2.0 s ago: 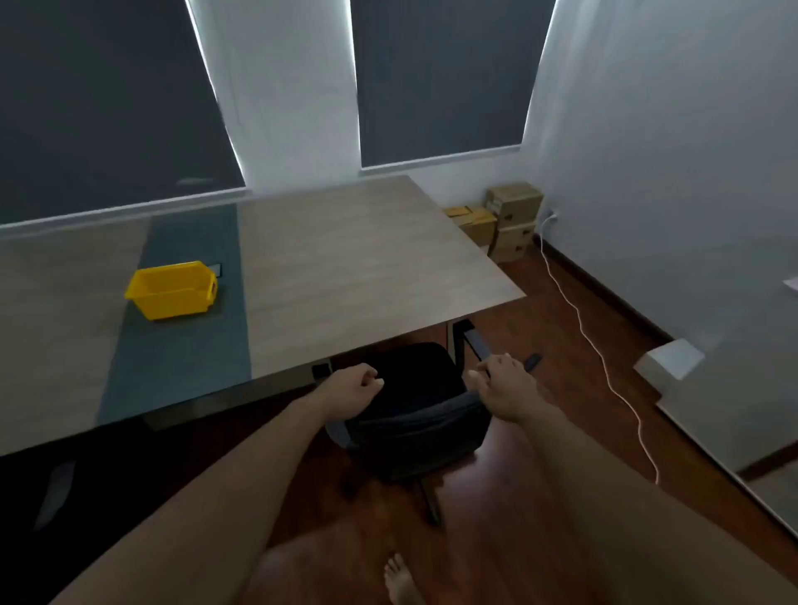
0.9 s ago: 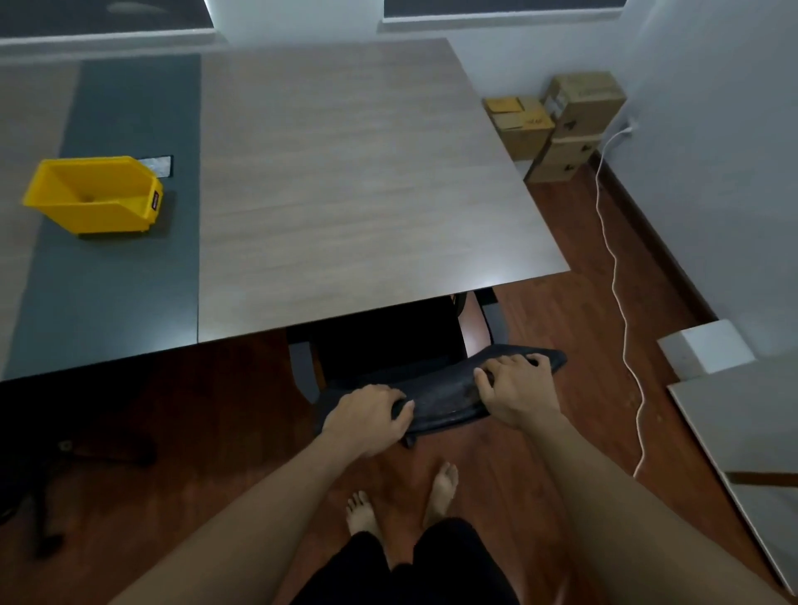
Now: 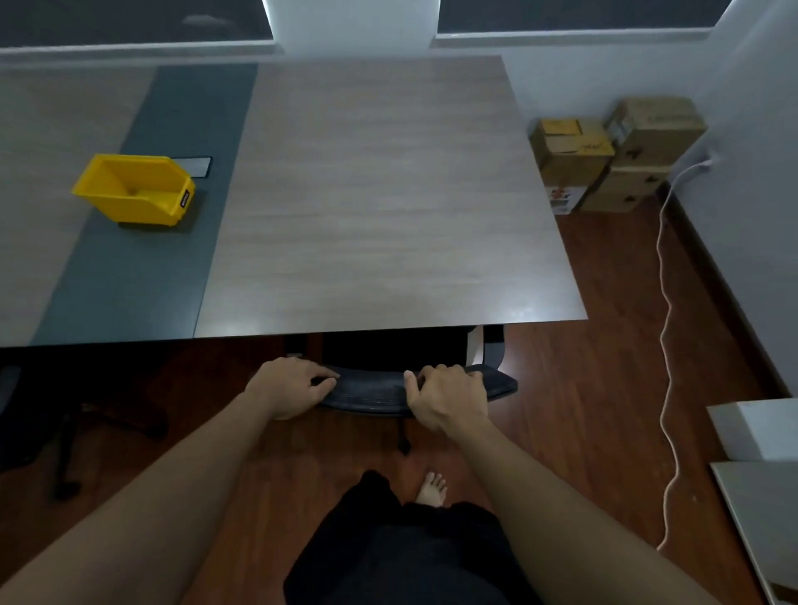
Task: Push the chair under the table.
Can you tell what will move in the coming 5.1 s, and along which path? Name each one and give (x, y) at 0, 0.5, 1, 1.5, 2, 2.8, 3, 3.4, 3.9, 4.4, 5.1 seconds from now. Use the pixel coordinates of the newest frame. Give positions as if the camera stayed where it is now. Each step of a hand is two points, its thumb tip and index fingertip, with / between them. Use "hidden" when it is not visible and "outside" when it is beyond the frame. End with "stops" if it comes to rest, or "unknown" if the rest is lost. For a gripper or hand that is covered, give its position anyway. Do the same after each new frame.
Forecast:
black wheeled office chair: (393, 378) (376, 381) (360, 373) (370, 373) (395, 371) (284, 376) stops
black wheeled office chair: (37, 418) (37, 418) (37, 418) (37, 418) (37, 418) (37, 418) (37, 418) (37, 418) (37, 418) (37, 418) outside
left hand: (336, 376)/(341, 370) (307, 367)/(311, 365) (286, 351)/(285, 353) (292, 349)/(289, 356) (317, 349)/(308, 364) (118, 390)/(116, 376) outside outside outside outside outside
right hand: (409, 372)/(428, 378) (381, 370)/(404, 375) (358, 345)/(380, 351) (368, 348)/(387, 352) (406, 347)/(420, 355) (214, 341)/(257, 330) (102, 376)/(160, 360) outside outside outside outside

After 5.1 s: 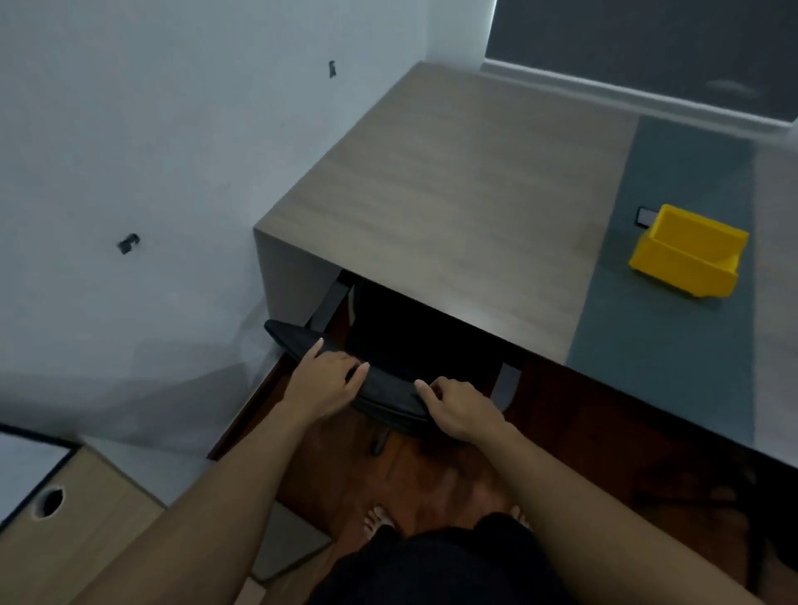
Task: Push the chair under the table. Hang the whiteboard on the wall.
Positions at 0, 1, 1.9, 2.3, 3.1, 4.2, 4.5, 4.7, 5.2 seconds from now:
black wheeled office chair: (387, 374) (395, 344) (394, 321) (403, 334) stops
large wooden table with grey stripe: (673, 250) (673, 250) (673, 250) (673, 250) (673, 250) (675, 271) (671, 281) (674, 276) (679, 273)
left hand: (366, 362)/(358, 370) (385, 291)/(377, 294) (394, 261)/(385, 252) (434, 289)/(428, 276) (642, 396)/(610, 366) (638, 363)/(635, 340) (629, 363)/(635, 337) (628, 361)/(635, 334) (627, 356)/(635, 328)
right hand: (415, 380)/(431, 393) (433, 306)/(446, 325) (431, 277)/(446, 297) (484, 307)/(499, 313) (777, 463)/(768, 459) (710, 392)/(731, 376) (704, 393)/(730, 375) (704, 389)/(731, 371) (703, 383)/(729, 365)

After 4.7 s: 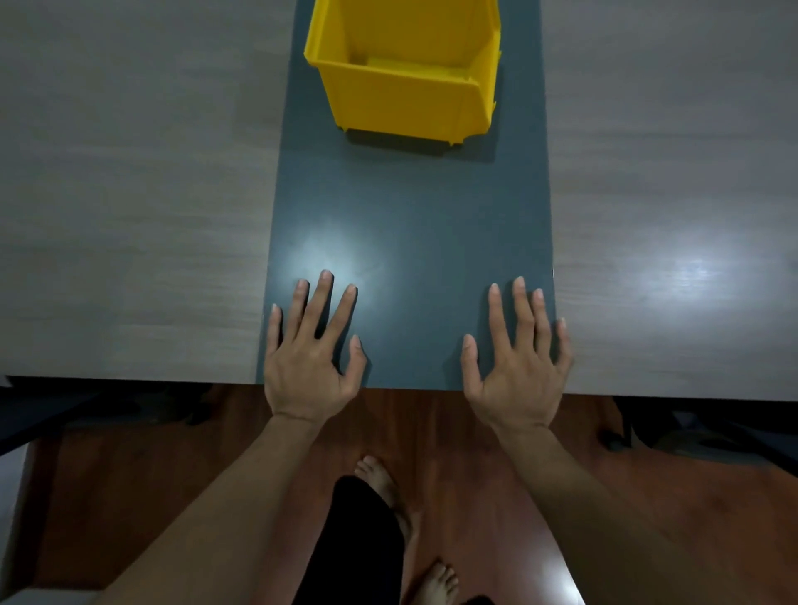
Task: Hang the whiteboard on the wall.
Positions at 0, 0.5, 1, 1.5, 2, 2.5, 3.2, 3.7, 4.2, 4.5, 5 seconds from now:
large wooden table with grey stripe: (414, 125) (411, 119) (418, 95) (419, 77) outside stops
left hand: (353, 338)/(346, 287) (354, 327)/(346, 274) (356, 300)/(350, 250) (357, 297)/(346, 245) (347, 255)/(333, 212) (179, 174)/(148, 141) unknown
right hand: (476, 338)/(508, 290) (475, 326)/(506, 278) (479, 299)/(507, 251) (473, 298)/(507, 246) (470, 265)/(514, 231) (426, 196)/(462, 169) outside/(19, 230) unknown

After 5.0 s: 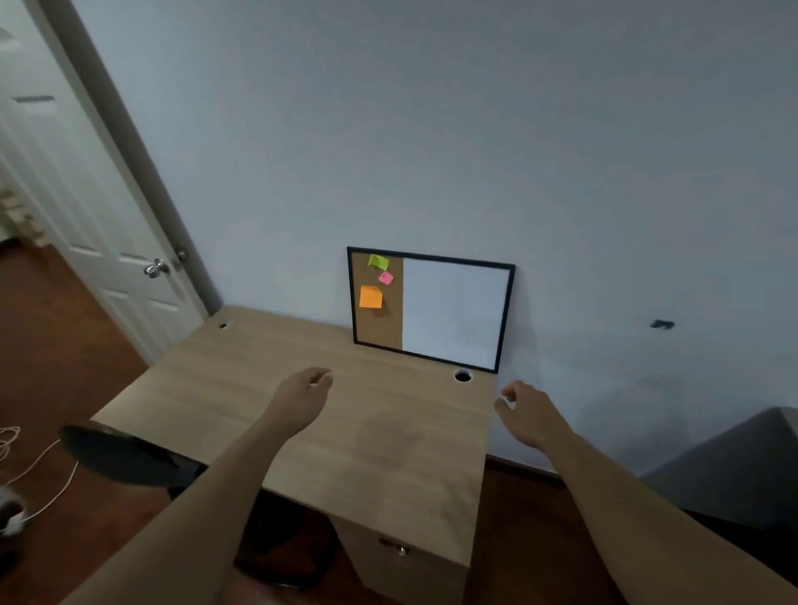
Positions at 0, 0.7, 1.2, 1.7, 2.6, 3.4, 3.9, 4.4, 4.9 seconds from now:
black-framed whiteboard with cork panel: (428, 309) (428, 309) (430, 308) (430, 318) (595, 335) (742, 355) (788, 371) outside outside
left hand: (329, 377)/(332, 378) (335, 284)/(338, 292) (349, 268)/(345, 267) (339, 273)/(342, 280) (475, 270)/(481, 267) (630, 278)/(621, 280) (686, 292)/(677, 298) (720, 294)/(708, 305) (726, 299)/(719, 313)
right hand: (497, 400)/(504, 394) (493, 290)/(516, 288) (485, 286)/(505, 287) (490, 314)/(512, 310) (758, 368)/(788, 359) outside outside outside outside

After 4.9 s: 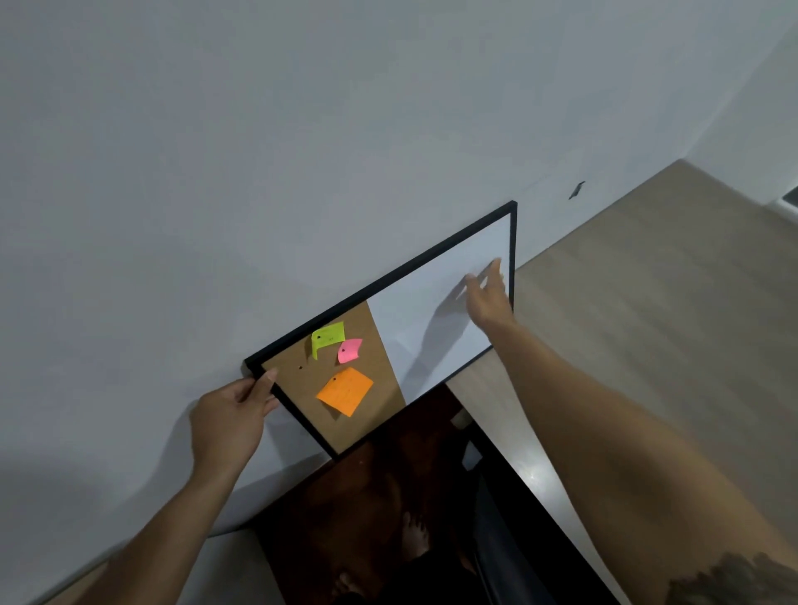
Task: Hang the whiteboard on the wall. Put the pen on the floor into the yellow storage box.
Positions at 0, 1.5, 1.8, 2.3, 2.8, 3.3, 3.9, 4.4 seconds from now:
black-framed whiteboard with cork panel: (401, 333) (480, 259) (494, 249) (502, 245) (493, 257) stops
left hand: (273, 370)/(282, 390) (382, 354)/(377, 311) (408, 338)/(398, 295) (422, 319)/(416, 289) (399, 354)/(398, 330) (420, 421)/(432, 397) outside outside
right hand: (470, 275)/(498, 262) (498, 250)/(511, 248) (493, 257)/(504, 252) (495, 249)/(503, 247) (493, 278)/(495, 279) (549, 388)/(552, 384) outside outside

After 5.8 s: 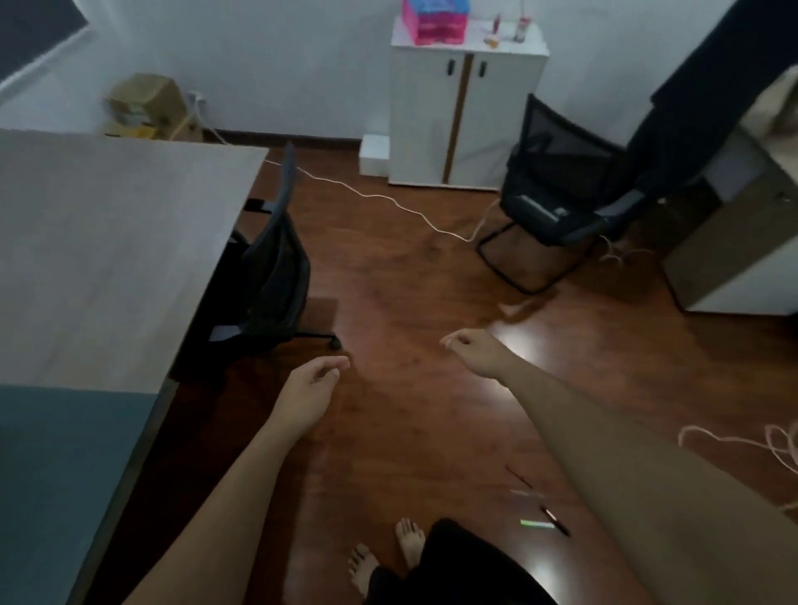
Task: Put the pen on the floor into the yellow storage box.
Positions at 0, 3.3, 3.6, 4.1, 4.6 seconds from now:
slim clear and white pen: (526, 494) (633, 421) (626, 390) (536, 379) (354, 393)
white marker with green cap: (537, 524) (641, 476) (657, 440) (590, 397) (403, 371)
left hand: (335, 367)/(350, 360) (628, 429)/(625, 429) (619, 408)/(612, 404) (530, 403)/(527, 400) (364, 414)/(361, 420)
right hand: (447, 342)/(441, 348) (658, 466)/(656, 475) (661, 432)/(667, 442) (574, 399)/(584, 399) (401, 381)/(407, 376)

